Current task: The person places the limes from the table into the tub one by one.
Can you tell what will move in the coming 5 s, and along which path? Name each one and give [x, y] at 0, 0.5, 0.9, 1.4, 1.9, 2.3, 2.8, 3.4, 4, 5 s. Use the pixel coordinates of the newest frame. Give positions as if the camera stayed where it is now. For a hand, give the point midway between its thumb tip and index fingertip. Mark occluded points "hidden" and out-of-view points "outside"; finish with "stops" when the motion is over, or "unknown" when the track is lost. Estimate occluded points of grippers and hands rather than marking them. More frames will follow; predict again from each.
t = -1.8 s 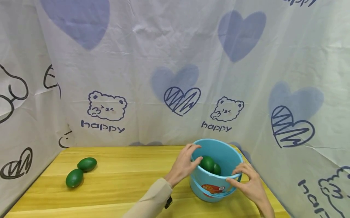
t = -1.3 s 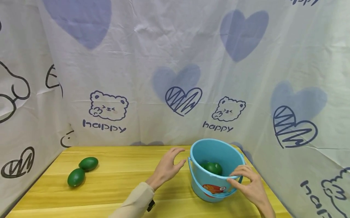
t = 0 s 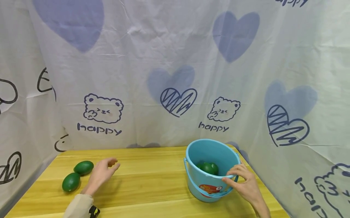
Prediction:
green lime: [71, 182] [73, 181] [75, 179] [76, 178] [93, 176] [118, 168] [141, 161] [146, 158] [161, 156] [184, 151]
left hand: [121, 160] [95, 165] [86, 171] [87, 174] [104, 170] [125, 161] [148, 156] [152, 154] [166, 152] [187, 148]

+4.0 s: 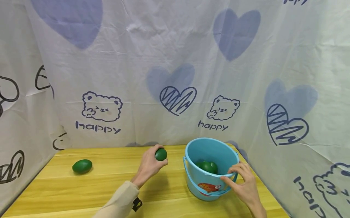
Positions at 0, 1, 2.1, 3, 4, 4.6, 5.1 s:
green lime: [160, 155] [183, 150] [197, 160] [199, 157] stops
left hand: [165, 151] [186, 147] [196, 149] [194, 150] [168, 156] [142, 157] [126, 160]

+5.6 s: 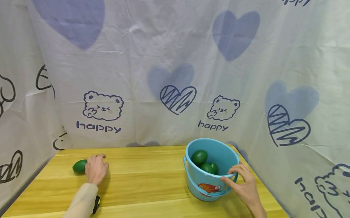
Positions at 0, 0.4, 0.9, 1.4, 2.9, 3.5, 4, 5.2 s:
green lime: [81, 167] [84, 165] [86, 164] [93, 166] [135, 149] [157, 148] [176, 147] hidden
left hand: [108, 156] [96, 158] [95, 159] [101, 162] [142, 146] [161, 145] [180, 144] unknown

